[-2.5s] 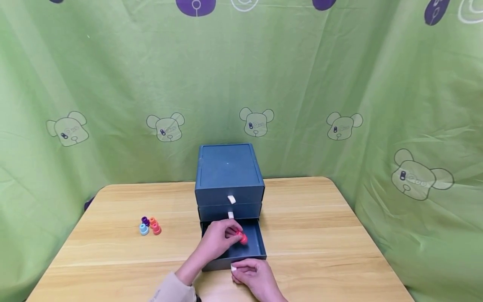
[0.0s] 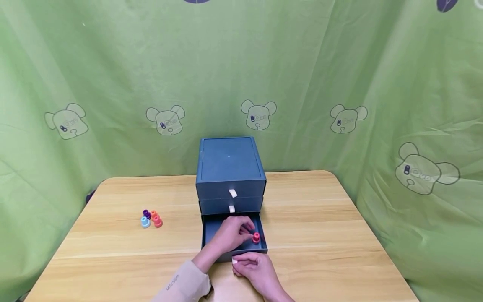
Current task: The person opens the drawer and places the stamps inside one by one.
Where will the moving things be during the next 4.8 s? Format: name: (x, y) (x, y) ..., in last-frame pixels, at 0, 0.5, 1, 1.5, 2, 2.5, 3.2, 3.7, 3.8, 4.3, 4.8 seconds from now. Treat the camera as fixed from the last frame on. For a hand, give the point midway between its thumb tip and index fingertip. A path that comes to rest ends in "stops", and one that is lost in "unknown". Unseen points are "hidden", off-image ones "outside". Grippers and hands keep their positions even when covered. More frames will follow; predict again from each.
light blue stamp: (145, 222) (145, 222) (145, 222) (145, 222) (145, 222) (145, 222) (145, 222) (146, 224) (146, 224) (151, 222) (162, 219)
left hand: (265, 231) (263, 230) (241, 229) (201, 215) (171, 212) (163, 216) (161, 216) (162, 219) (161, 219) (164, 217) (175, 214)

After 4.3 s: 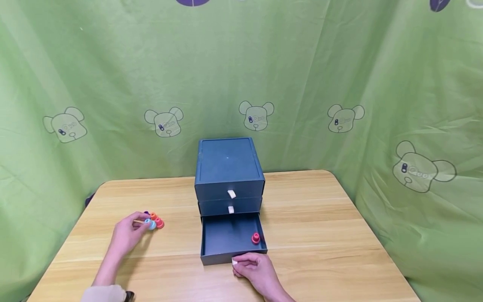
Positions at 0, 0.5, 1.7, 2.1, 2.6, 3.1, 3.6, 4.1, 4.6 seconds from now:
light blue stamp: (150, 224) (161, 221) (200, 221) (215, 225) (232, 231) (242, 233) (246, 231) stops
left hand: (164, 219) (175, 216) (213, 218) (228, 221) (244, 227) (255, 228) (259, 227) stops

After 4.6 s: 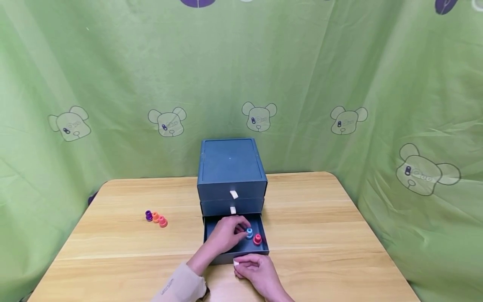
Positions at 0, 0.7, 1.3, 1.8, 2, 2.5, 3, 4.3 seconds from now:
coral red stamp: (163, 221) (163, 221) (163, 221) (163, 221) (163, 221) (163, 222) (165, 223) (193, 222)
left hand: (261, 229) (237, 225) (190, 213) (176, 215) (176, 216) (177, 219) (179, 219) (207, 219)

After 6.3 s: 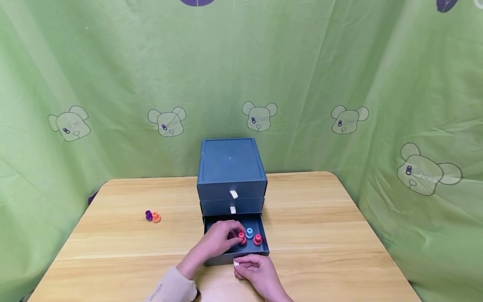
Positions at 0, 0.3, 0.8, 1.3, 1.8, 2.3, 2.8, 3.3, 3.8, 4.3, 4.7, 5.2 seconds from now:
orange stamp: (156, 217) (156, 217) (156, 217) (156, 217) (156, 217) (156, 217) (156, 217) (156, 217) (158, 218) (160, 218) (164, 218) (172, 217)
left hand: (256, 235) (257, 236) (257, 236) (255, 233) (234, 224) (196, 208) (176, 205) (173, 211) (174, 214) (175, 216) (178, 214) (186, 214)

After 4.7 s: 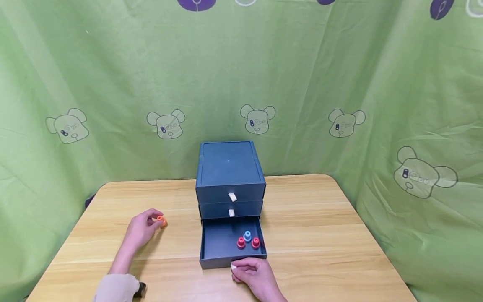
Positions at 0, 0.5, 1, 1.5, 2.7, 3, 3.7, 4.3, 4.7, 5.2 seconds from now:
orange stamp: (162, 221) (170, 220) (182, 222) (191, 223) (221, 229) (228, 230) (233, 232) stops
left hand: (176, 217) (184, 217) (195, 219) (205, 222) (235, 227) (241, 228) (247, 230) stops

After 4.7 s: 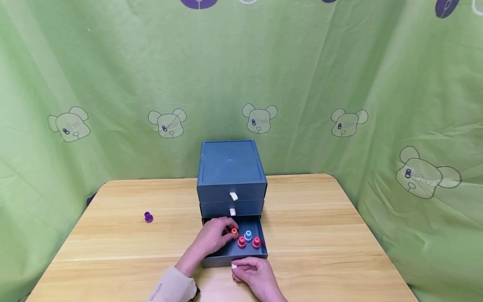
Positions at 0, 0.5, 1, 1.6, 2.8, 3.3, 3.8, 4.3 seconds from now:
left hand: (249, 230) (249, 229) (245, 226) (217, 218) (165, 210) (165, 214) (166, 215) (171, 213)

